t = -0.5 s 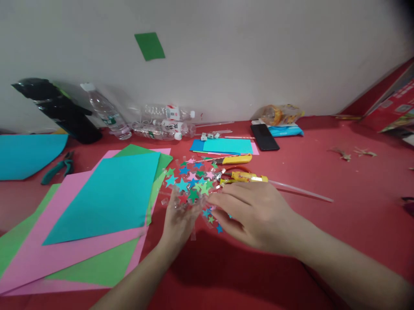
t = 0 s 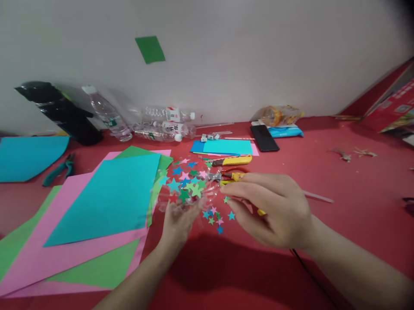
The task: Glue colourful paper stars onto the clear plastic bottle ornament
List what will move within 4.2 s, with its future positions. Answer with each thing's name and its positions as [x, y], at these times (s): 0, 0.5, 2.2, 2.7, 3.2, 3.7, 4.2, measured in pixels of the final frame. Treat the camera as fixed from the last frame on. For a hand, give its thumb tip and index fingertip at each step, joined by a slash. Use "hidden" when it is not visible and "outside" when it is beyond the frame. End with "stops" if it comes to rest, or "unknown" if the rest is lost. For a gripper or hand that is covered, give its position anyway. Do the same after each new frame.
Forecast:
left hand: [210, 207]/[194, 203] [205, 198]/[192, 193] unknown
right hand: [235, 199]/[225, 199] [225, 201]/[222, 203] [227, 199]/[224, 203] [224, 197]/[217, 196] [230, 193]/[219, 190] [221, 199]/[214, 194] [219, 203]/[213, 196]

